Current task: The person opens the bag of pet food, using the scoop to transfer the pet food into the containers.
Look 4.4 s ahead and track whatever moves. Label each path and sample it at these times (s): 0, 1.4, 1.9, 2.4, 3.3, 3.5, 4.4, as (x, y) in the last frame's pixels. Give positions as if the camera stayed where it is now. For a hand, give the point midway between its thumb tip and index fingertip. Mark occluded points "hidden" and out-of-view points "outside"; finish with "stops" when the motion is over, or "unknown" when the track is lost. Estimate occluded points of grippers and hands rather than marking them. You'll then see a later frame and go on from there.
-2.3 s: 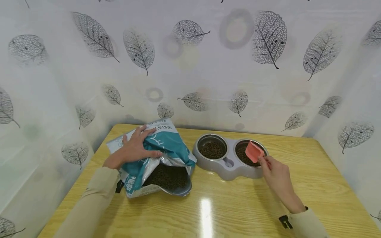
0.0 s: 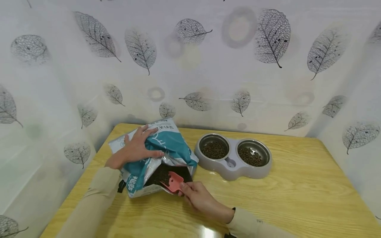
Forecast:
pink plastic scoop: (174, 182) (206, 158) (238, 154) (260, 152) (267, 149) (262, 151) (231, 163)
right hand: (179, 191) (217, 172) (246, 166) (266, 161) (273, 162) (268, 163) (240, 172)

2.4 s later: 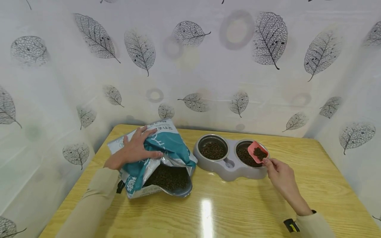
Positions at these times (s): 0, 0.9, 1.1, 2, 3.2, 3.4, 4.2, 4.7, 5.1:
pink plastic scoop: (258, 153) (265, 149) (260, 151) (229, 163) (189, 186) (183, 186) (172, 183) (175, 182) (177, 181)
right hand: (265, 162) (271, 163) (266, 163) (239, 172) (200, 193) (192, 193) (180, 190) (182, 190) (186, 189)

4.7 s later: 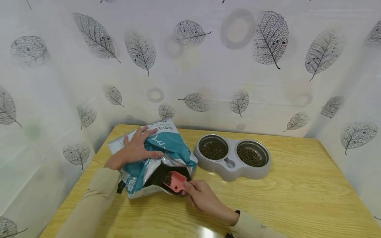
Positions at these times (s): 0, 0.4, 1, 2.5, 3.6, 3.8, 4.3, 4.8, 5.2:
pink plastic scoop: (176, 182) (178, 181) (179, 173) (259, 149) (267, 150) (267, 149) (258, 153) (237, 162) (220, 173)
right hand: (182, 190) (186, 189) (194, 184) (265, 158) (272, 166) (273, 165) (264, 162) (247, 169) (232, 180)

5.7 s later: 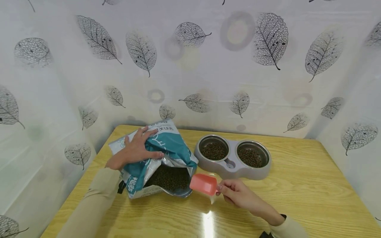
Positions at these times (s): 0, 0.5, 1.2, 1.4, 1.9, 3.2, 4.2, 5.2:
pink plastic scoop: (204, 184) (185, 190) (179, 185) (177, 185) (176, 184) (192, 166) (252, 152) (263, 151)
right hand: (217, 192) (196, 197) (185, 192) (183, 193) (184, 194) (204, 179) (259, 161) (270, 164)

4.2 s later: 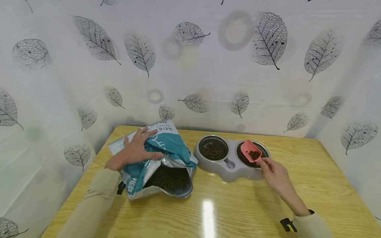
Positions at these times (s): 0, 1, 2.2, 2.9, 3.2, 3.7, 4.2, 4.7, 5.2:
pink plastic scoop: (251, 152) (263, 151) (202, 178) (185, 189) (183, 187) (174, 184) (175, 183) (178, 180) (189, 167)
right hand: (258, 161) (269, 164) (215, 187) (193, 196) (188, 194) (182, 193) (187, 195) (191, 191) (203, 181)

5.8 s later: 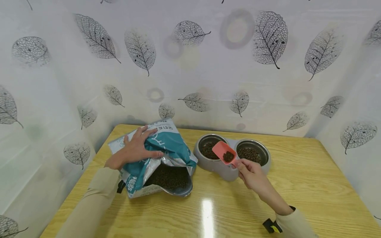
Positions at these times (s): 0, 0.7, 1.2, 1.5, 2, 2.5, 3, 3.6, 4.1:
pink plastic scoop: (225, 153) (258, 152) (262, 152) (263, 149) (240, 155) (214, 170) (194, 184) (186, 188) (180, 185)
right hand: (234, 166) (264, 160) (266, 164) (270, 162) (251, 164) (230, 179) (209, 191) (195, 193) (188, 190)

